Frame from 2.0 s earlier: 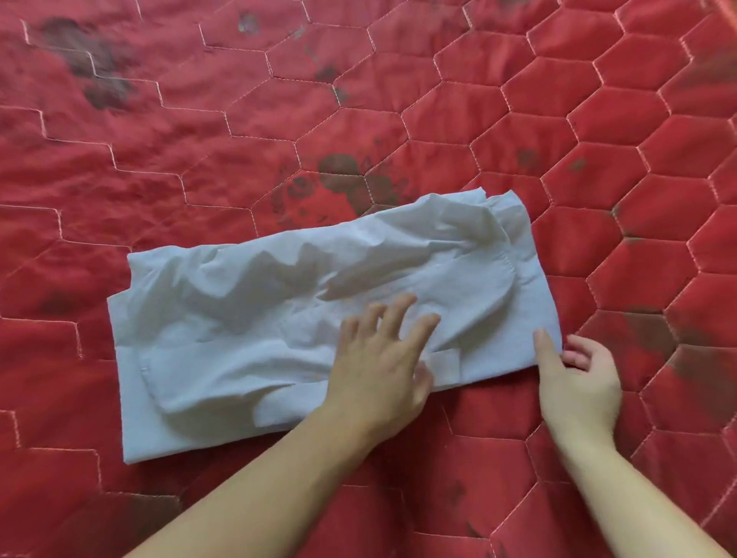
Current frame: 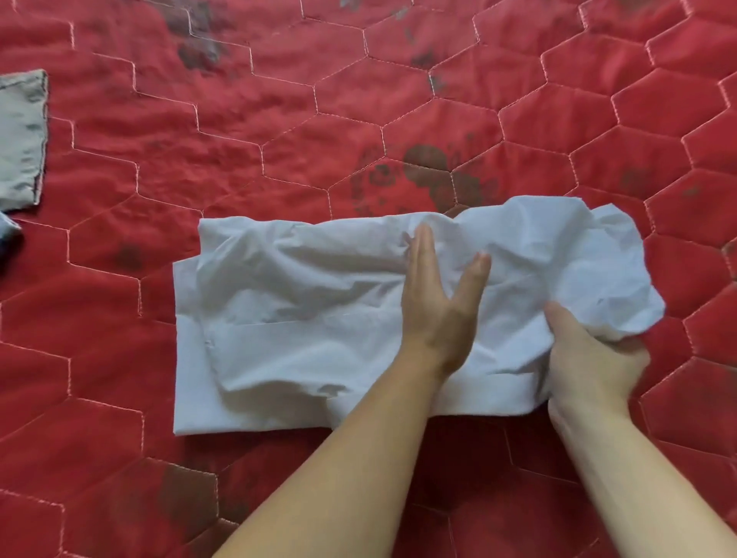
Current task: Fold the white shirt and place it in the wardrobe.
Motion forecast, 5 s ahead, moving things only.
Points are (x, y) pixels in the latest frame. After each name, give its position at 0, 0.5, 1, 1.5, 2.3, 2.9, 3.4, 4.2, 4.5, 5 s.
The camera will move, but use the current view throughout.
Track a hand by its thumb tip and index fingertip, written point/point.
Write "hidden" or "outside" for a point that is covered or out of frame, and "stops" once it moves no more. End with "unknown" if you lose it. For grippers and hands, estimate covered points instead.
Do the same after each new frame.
white shirt: (409, 316) (339, 319) (250, 323) (254, 325) (275, 314) (267, 322) (273, 325) (278, 322) (271, 326) (279, 325)

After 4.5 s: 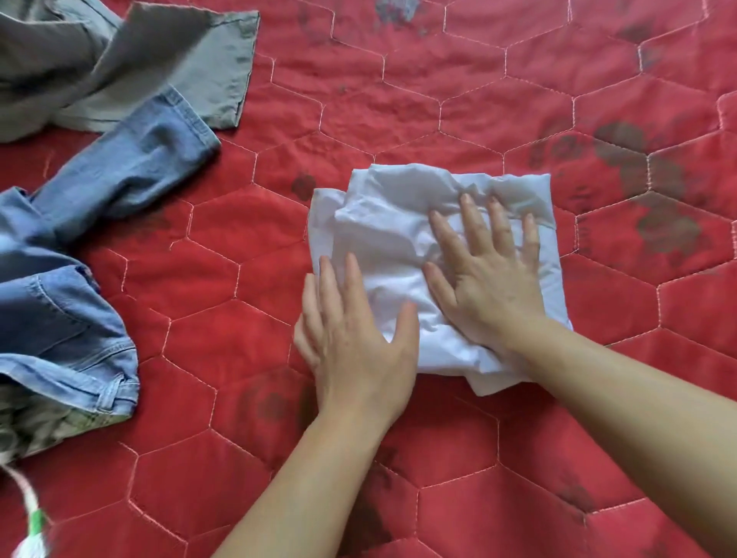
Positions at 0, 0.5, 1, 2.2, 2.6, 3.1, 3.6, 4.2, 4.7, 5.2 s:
white shirt: (432, 274) (437, 275) (522, 263) (572, 322) (558, 267) (568, 220) (595, 241) (595, 247) (573, 300) (551, 299)
left hand: (409, 300)/(348, 246) (508, 311)/(515, 341) (441, 236)/(444, 295) (464, 321)/(498, 272) (479, 238)/(466, 247) (492, 148)/(497, 172) (503, 155)/(480, 212) (504, 278)/(550, 147) (483, 299)/(489, 258) (454, 249)/(455, 251)
right hand: (429, 265)/(438, 216) (416, 211)/(456, 179) (568, 250)/(554, 267) (675, 344)/(619, 301) (654, 295)/(656, 244) (642, 251)/(641, 236) (701, 249)/(673, 262) (707, 249)/(724, 225) (649, 315)/(652, 295) (648, 270)/(617, 268)

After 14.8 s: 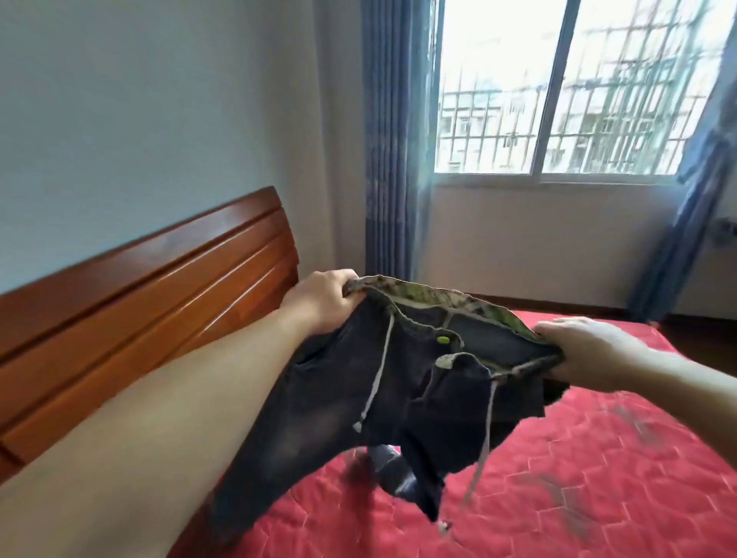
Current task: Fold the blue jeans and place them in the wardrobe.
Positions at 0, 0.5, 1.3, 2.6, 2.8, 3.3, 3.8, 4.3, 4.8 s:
blue jeans: (409, 397) outside (718, 393) (597, 460) (607, 479) (632, 529) (621, 526) (620, 490) (593, 450)
left hand: (368, 288)/(363, 290) (614, 172)/(594, 178) (637, 290)/(627, 285) outside outside outside outside (578, 444)/(578, 448) (569, 456)/(567, 436)
right hand: (531, 370)/(537, 351) outside outside outside outside outside outside (662, 484)/(657, 485) (610, 467)/(606, 448)

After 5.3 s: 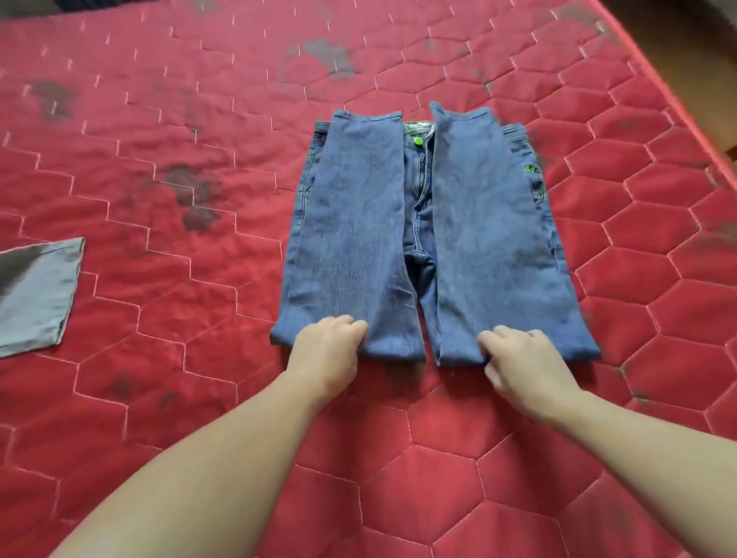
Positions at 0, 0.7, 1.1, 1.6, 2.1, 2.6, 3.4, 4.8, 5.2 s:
blue jeans: (428, 247) (430, 543) (446, 432) (436, 419) (428, 414) (453, 424) (414, 410) (360, 433) (345, 472)
left hand: (346, 344)/(358, 336) outside (375, 353)/(390, 306) (408, 429)/(393, 368) (460, 485)/(467, 427) (488, 495)/(496, 462) (412, 381)/(415, 399) (317, 459)/(313, 467) (298, 502)/(299, 506)
right hand: (491, 362)/(486, 356) outside (497, 350)/(500, 313) (456, 450)/(473, 397) (558, 470)/(612, 445) (569, 468)/(571, 464) (341, 473)/(373, 396) (398, 470)/(406, 468) (395, 514)/(385, 520)

